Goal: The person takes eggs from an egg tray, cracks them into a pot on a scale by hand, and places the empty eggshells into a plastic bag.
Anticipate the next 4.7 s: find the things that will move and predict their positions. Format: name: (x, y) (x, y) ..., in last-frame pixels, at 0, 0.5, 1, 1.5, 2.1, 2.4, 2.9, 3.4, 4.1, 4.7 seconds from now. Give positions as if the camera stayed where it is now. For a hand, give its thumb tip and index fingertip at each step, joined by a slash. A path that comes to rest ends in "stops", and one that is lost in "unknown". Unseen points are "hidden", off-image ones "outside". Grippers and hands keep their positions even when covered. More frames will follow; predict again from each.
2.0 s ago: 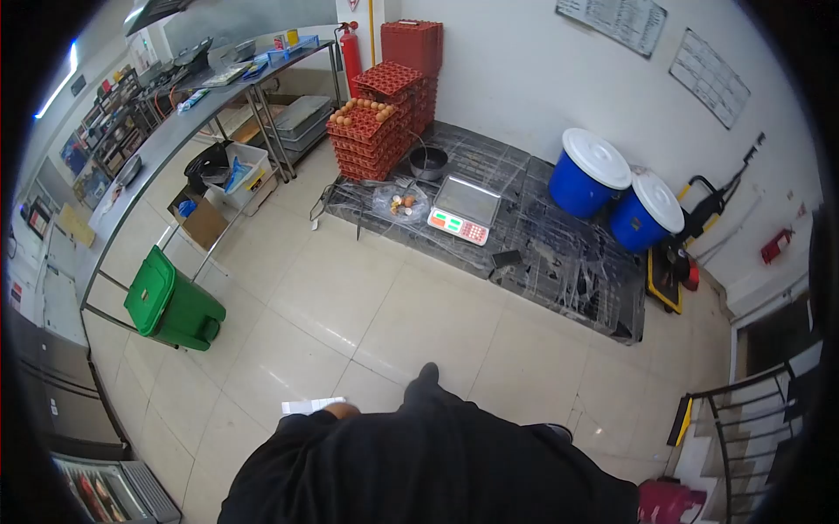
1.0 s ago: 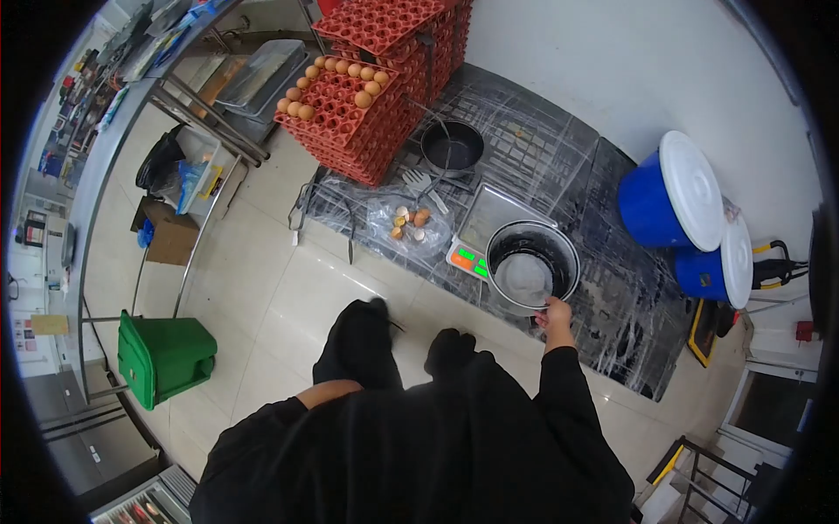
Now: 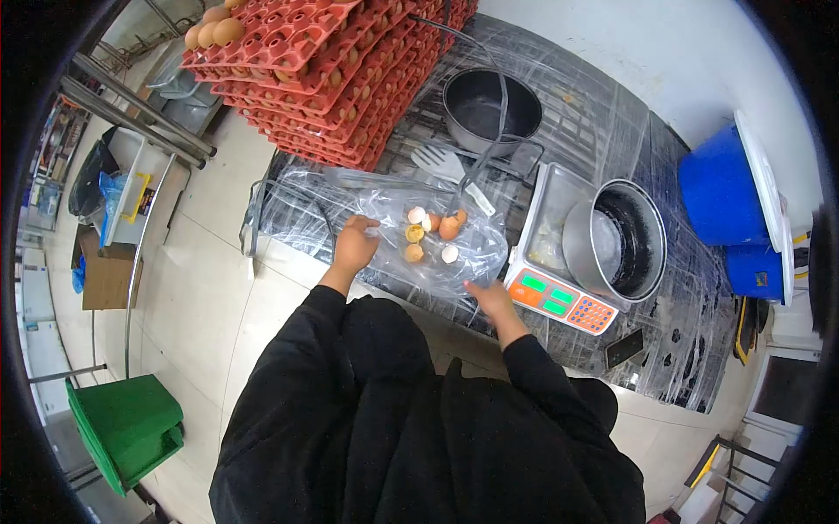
clear plastic bag with eggshells: (426, 238) (426, 213) (423, 196) (411, 227) (415, 229) (416, 220) stops
brown egg: outside outside outside outside (416, 3) (623, 309) (653, 301) (663, 263) (637, 240) (651, 211)
left hand: (375, 237)/(374, 224) (345, 211)/(350, 193) (334, 183)/(337, 166) (347, 248)/(337, 226) (376, 279)/(367, 255) (550, 276)/(558, 251) (602, 284)/(606, 276) (663, 265)/(672, 246) (635, 247)/(639, 230) (650, 212)/(649, 196)
right hand: (470, 280)/(484, 285) (480, 230)/(479, 228) (476, 219)/(476, 211) (359, 58)/(375, 22) outside (623, 309)/(626, 295) (650, 305)/(662, 291) (674, 259)/(664, 246) (647, 232)/(636, 234) (676, 291)/(677, 284)

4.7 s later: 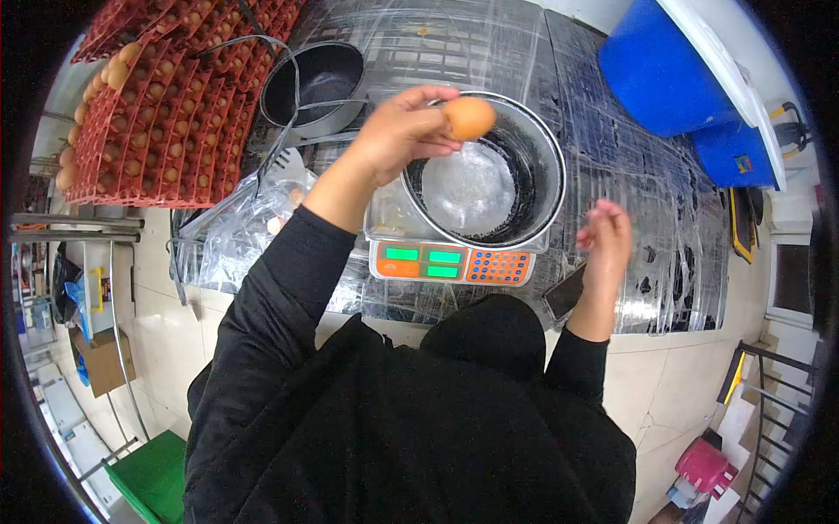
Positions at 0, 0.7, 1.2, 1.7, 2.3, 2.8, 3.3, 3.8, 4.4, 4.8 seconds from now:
brown egg: (467, 118) (463, 135) (480, 151) (486, 164) (487, 168) (511, 153) (238, 251) (221, 243) hidden hidden
brown egg: (67, 177) (67, 177) (67, 177) (67, 177) (67, 177) (67, 177) (67, 177) (66, 180) (261, 280) (491, 243)
left hand: (448, 121)/(455, 99) (448, 137)/(456, 114) (474, 158)/(477, 133) (495, 173)/(488, 151) (482, 176)/(484, 156) (416, 134)/(427, 99) (205, 252)/(202, 239) (64, 173)/(56, 176) (256, 304)/(232, 250) (305, 288)/(292, 237)
right hand: (585, 213)/(589, 200) (520, 271)/(530, 250) (578, 206)/(585, 190) (492, 154)/(480, 152) (488, 162)/(477, 155) (514, 161)/(511, 139) (234, 267)/(241, 237) (280, 276)/(291, 249) (249, 306)/(219, 283) (479, 250)/(498, 220)

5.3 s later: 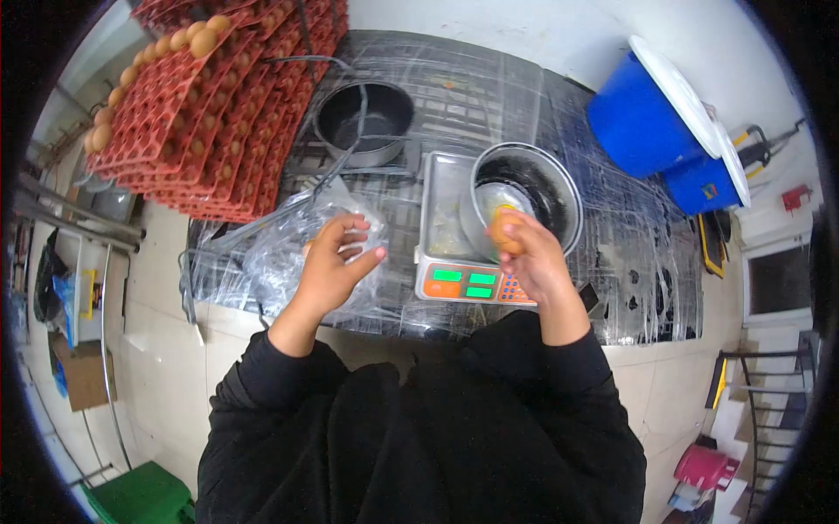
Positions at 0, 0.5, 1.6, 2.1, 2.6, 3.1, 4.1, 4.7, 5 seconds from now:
brown egg: (506, 232) (310, 225) (519, 198) (516, 198) (520, 180) (309, 257) hidden hidden hidden
brown egg: (101, 136) (101, 136) (101, 136) (101, 136) (101, 136) (101, 136) (398, 278) (567, 254) (552, 234)
left hand: (378, 252)/(363, 226) (314, 240)/(305, 209) (513, 203)/(506, 187) (511, 197)/(508, 189) (519, 199)/(520, 173) (122, 155)/(102, 154) (401, 299)/(385, 256) (496, 298)/(486, 271) (495, 275)/(491, 241)
right hand: (506, 225)/(499, 213) (299, 212)/(308, 215) (520, 184)/(516, 190) (516, 190)/(516, 193) (509, 183)/(509, 176) (309, 279)/(310, 245) (383, 302)/(383, 267) (556, 254)/(568, 237) (551, 223)/(537, 213)

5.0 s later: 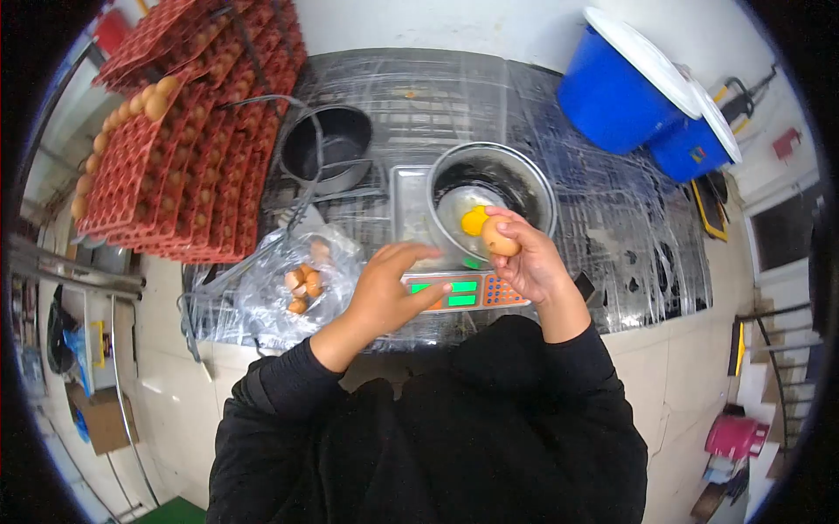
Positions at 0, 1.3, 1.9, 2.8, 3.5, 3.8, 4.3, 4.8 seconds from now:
brown egg: (499, 236) (500, 187) (505, 189) (280, 294) hidden hidden hidden hidden
brown egg: (156, 105) (156, 105) (156, 105) (156, 105) (279, 173) (453, 272) (524, 251) (521, 236)
left hand: (444, 288)/(436, 254) (502, 194)/(496, 178) (484, 193)/(489, 177) (106, 215)/(98, 214) (299, 185)/(270, 154) (455, 299)/(432, 257) (486, 295)/(472, 268) (511, 275)/(510, 246)
right hand: (502, 223)/(489, 214) (499, 178)/(491, 181) (501, 179)/(497, 181) (304, 295)/(310, 272) (343, 284)/(348, 234) (445, 273)/(455, 243) (521, 250)/(531, 229) (526, 226)/(522, 211)

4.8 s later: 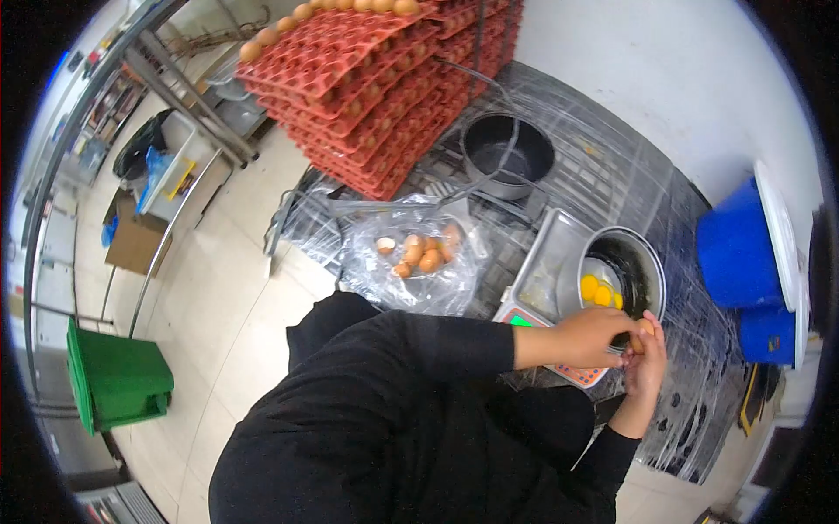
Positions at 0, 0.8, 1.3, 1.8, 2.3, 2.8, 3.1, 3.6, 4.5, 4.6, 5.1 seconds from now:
brown egg: (640, 334) (448, 253) (433, 239) (634, 272) (629, 280) (589, 268) (425, 256) hidden hidden hidden hidden
brown egg: (250, 51) (250, 51) (250, 51) (250, 51) (250, 51) (250, 51) (250, 51) (252, 49) (618, 346) (620, 347) (636, 342)
left hand: (619, 359)/(632, 337) (452, 264)/(456, 242) (432, 244)/(438, 226) (635, 275)/(630, 258) (626, 286)/(629, 271) (500, 233)/(489, 201) (358, 175)/(346, 169) (262, 52)/(244, 45) (523, 350)/(535, 308) (534, 357)/(547, 320) (580, 372)/(594, 342)
right hand: (644, 327)/(646, 313) (457, 239)/(446, 241) (446, 224)/(435, 233) (636, 258)/(625, 255) (626, 271)/(621, 266) (576, 272)/(582, 254) (426, 279)/(440, 246) (503, 331)/(518, 320) (609, 345)/(629, 333) (615, 345)/(634, 334) (630, 336)/(641, 326)

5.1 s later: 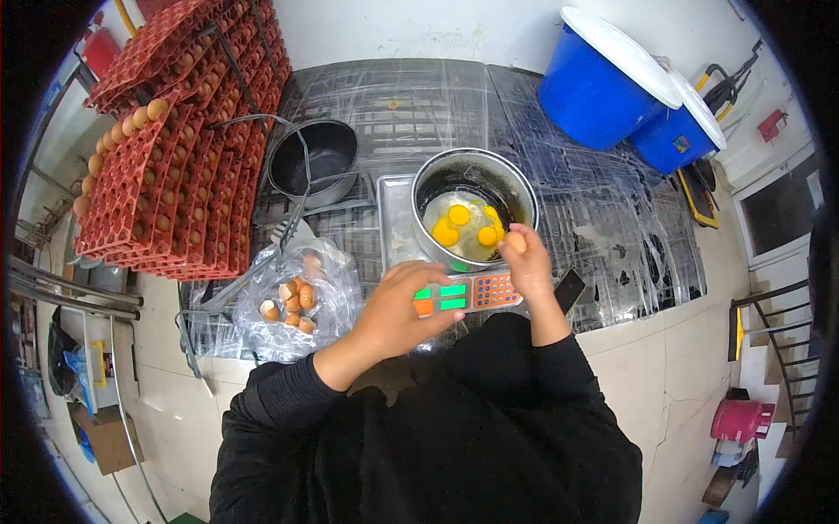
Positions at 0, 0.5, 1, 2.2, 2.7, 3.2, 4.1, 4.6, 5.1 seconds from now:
brown egg: (515, 242) (485, 218) (487, 201) (459, 198) (259, 317) hidden hidden hidden hidden
brown egg: (81, 206) (81, 206) (81, 206) (81, 206) (81, 206) (76, 207) (512, 255) (525, 245) (507, 217)
left hand: (453, 316)/(446, 282) (478, 231)/(488, 200) (484, 201)/(486, 186) (349, 217)/(333, 190) (120, 246)/(115, 248) (77, 205)/(74, 213) (401, 305)/(402, 300) (451, 283)/(447, 271) (500, 231)/(505, 200)
right hand: (504, 242)/(511, 226) (498, 201)/(480, 203) (496, 186)/(478, 192) (446, 204)/(452, 186) (291, 325)/(295, 292) (378, 318)/(386, 303) (499, 265)/(508, 241) (516, 255)/(522, 231) (514, 202)/(506, 199)

